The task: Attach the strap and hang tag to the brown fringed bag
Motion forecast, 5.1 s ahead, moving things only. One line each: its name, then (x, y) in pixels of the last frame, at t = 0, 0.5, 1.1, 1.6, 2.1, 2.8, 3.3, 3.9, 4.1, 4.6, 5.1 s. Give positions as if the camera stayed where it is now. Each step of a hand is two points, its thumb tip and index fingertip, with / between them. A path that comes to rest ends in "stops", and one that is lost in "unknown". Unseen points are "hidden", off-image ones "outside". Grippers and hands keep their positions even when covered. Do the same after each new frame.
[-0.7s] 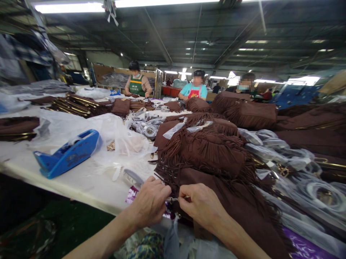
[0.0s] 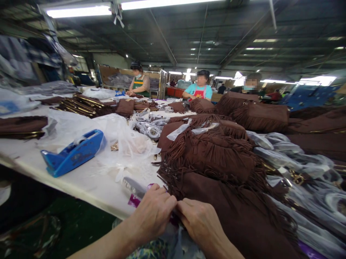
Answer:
brown cardboard hang tag with string: hidden hidden (182, 228) (184, 221) (182, 224) (182, 225) (178, 214) (178, 191) (177, 191) (176, 194) (170, 199)
plastic-wrapped bag strap: (151, 205) (158, 238) (160, 233) (162, 231) (162, 229) (164, 230) (169, 227) (172, 219) (172, 218) (172, 218) (169, 226)
left hand: (169, 210)/(170, 215) (168, 209)/(172, 213) (169, 189)/(172, 193) (173, 202)/(177, 203) (175, 189)/(172, 192) (175, 190)/(171, 194) (167, 188)/(166, 188) (168, 190)/(168, 194) (169, 189)/(166, 193) (173, 188)/(167, 193) (168, 181)/(170, 185)
right hand: (180, 209)/(179, 216) (179, 212)/(182, 223) (173, 194)/(174, 202) (177, 187)/(175, 191) (174, 194)/(176, 201) (176, 194)/(177, 200) (194, 224)/(175, 209) (184, 188)/(183, 198) (183, 190)/(181, 197) (181, 193)/(177, 196) (180, 199)/(174, 202)

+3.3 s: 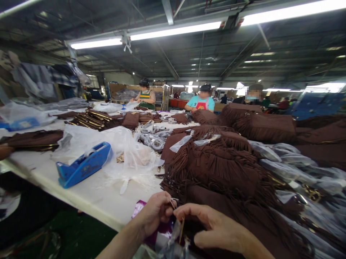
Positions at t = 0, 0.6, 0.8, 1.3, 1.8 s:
brown cardboard hang tag with string: (182, 230) (182, 205) (181, 205) (180, 209) (174, 214)
plastic-wrapped bag strap: (173, 245) (176, 235) (176, 234) (176, 235) (172, 243)
left hand: (171, 202)/(170, 201) (172, 203)/(172, 208) (172, 202)/(170, 206) (177, 202)/(171, 207) (172, 194)/(174, 198)
right hand: (198, 241)/(179, 224) (188, 202)/(188, 213) (187, 204)/(186, 212) (185, 208)/(181, 211) (184, 214)/(178, 218)

